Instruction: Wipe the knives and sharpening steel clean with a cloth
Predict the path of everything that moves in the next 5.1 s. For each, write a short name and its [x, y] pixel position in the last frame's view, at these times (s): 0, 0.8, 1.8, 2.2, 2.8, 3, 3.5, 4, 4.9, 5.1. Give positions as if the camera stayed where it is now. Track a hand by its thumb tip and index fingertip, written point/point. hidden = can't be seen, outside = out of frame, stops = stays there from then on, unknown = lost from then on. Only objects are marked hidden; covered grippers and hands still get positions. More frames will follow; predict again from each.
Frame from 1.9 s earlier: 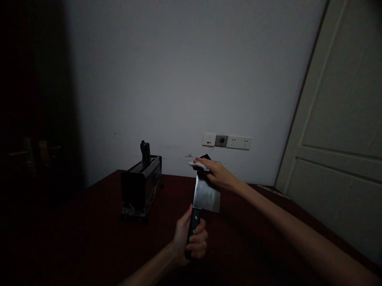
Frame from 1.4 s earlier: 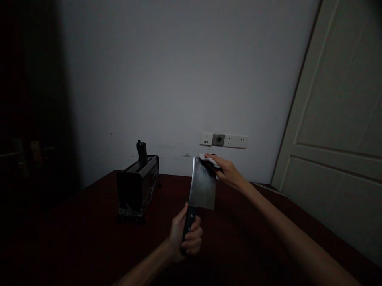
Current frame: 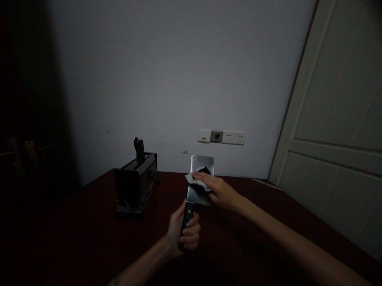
wide cleaver with hole in blade: [198, 193] [202, 191] [203, 195] [202, 192] [198, 185] [199, 185] stops
black and white cloth: [198, 180] [207, 163] [201, 167] [213, 163] [198, 189] [200, 186] [201, 193] [201, 196] [199, 194] [195, 195]
right hand: [210, 190]/[192, 177] [206, 172]/[199, 159] [202, 178]/[192, 168] [216, 171]/[207, 160] [207, 201]/[192, 193] [206, 200]/[193, 191] [199, 201]/[191, 193] [197, 202]/[191, 202] [195, 201]/[191, 199] [191, 199]/[188, 197]

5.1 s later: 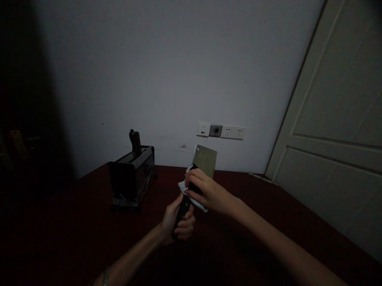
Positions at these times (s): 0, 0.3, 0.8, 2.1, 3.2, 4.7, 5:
wide cleaver with hole in blade: [199, 178] [196, 183] [197, 182] [195, 188] [189, 176] stops
black and white cloth: [193, 188] [203, 175] [207, 182] [194, 167] [222, 164] [203, 182] [202, 182]
left hand: [184, 192]/[186, 217] [185, 192]/[185, 217] [185, 193]/[189, 217] [186, 194]/[186, 215] [194, 201]/[191, 205] [195, 202]/[195, 209] [198, 208]/[196, 211]
right hand: [188, 192]/[185, 189] [201, 168]/[200, 165] [207, 166]/[207, 164] [199, 173]/[192, 169] [226, 160]/[229, 156] [198, 194]/[192, 193] [195, 193]/[191, 195]

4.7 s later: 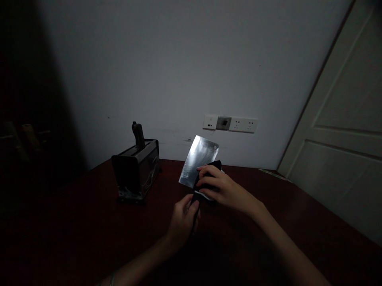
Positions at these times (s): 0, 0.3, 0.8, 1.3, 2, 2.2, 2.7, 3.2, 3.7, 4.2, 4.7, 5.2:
wide cleaver with hole in blade: [196, 170] [196, 171] [195, 169] [195, 168] [189, 166] [186, 163] [181, 161] [178, 179] [189, 185] [195, 170] [169, 171] [127, 144]
black and white cloth: [209, 180] [208, 179] [209, 181] [206, 189] [212, 180] [221, 181] [216, 231] [207, 226] stops
left hand: [199, 199]/[200, 207] [202, 206]/[201, 208] [202, 207]/[201, 204] [202, 207]/[202, 203] [199, 199]/[195, 197] [196, 194]/[191, 195] [194, 189]/[189, 193] [186, 186]/[187, 190] [195, 175]/[200, 183] [189, 156]/[211, 187] [180, 164]/[186, 154] [137, 122]/[146, 118]
right hand: [203, 191]/[196, 190] [200, 191]/[195, 192] [204, 192]/[200, 196] [201, 193]/[200, 199] [219, 170]/[217, 170] [225, 167]/[226, 168] [202, 206]/[203, 204] [208, 197]/[204, 195] [196, 214]/[181, 190] [199, 167]/[190, 151] [173, 133]/[170, 118] [180, 126]/[176, 121]

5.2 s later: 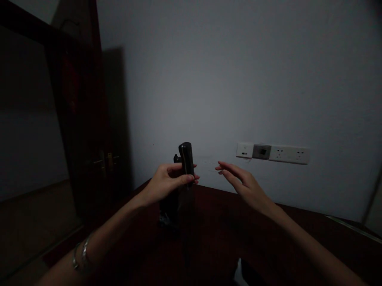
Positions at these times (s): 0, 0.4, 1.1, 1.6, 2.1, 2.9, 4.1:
wide cleaver with hole in blade: [187, 192] [163, 160] [167, 152] [169, 153] [170, 153] [170, 153] [169, 160]
left hand: [195, 177]/[197, 168] [166, 130]/[169, 128] [171, 132]/[172, 132] [173, 135]/[174, 134] [175, 136]/[176, 135] [175, 136]/[177, 135] [174, 145]/[175, 143]
right hand: [223, 174]/[218, 164] [240, 218]/[239, 212] [244, 233]/[240, 225] [245, 231]/[240, 224] stops

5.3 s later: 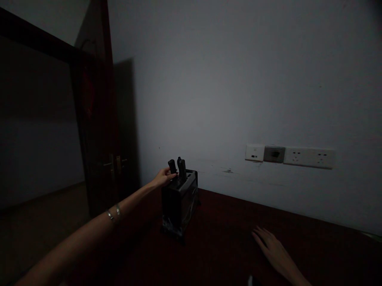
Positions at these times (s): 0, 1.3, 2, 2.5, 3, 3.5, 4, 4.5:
cleaver with black riveted handle: [183, 169] [183, 169] [183, 169] [183, 170] [182, 163] [179, 164] [178, 154] [201, 158]
right hand: [254, 238]/[252, 231] [242, 222]/[239, 212] [179, 175]/[183, 167] [178, 174]/[182, 169] [177, 161]/[181, 158] [173, 146]/[179, 144] [172, 131]/[179, 129] [196, 129]/[204, 128]

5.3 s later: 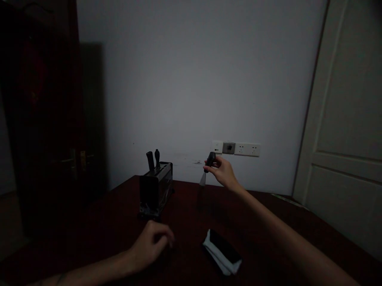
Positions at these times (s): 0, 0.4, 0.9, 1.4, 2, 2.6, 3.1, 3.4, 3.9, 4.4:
black and white cloth: [222, 252] [222, 252] [222, 252] [222, 252] [222, 252] [222, 252] [221, 256] [230, 251] [240, 178] [218, 176]
cleaver with black riveted handle: [204, 176] [211, 186] [208, 190] [206, 192] [206, 191] [198, 185] [202, 192] [202, 192] [206, 196] [209, 201]
left hand: [166, 237]/[170, 245] [189, 203]/[195, 194] [198, 195]/[202, 203] [204, 195]/[208, 200] [201, 194]/[208, 200] [193, 193]/[198, 197] [193, 202]/[196, 207] [194, 202]/[197, 209] [197, 207]/[200, 215] [199, 208]/[203, 218]
right hand: [204, 166]/[207, 161] [214, 190]/[210, 180] [213, 210]/[204, 201] [208, 210]/[200, 205] [206, 210]/[196, 202] [231, 228]/[225, 223] [225, 243]/[227, 243] [230, 235]/[229, 234] [236, 175]/[236, 169] [212, 183]/[207, 170]

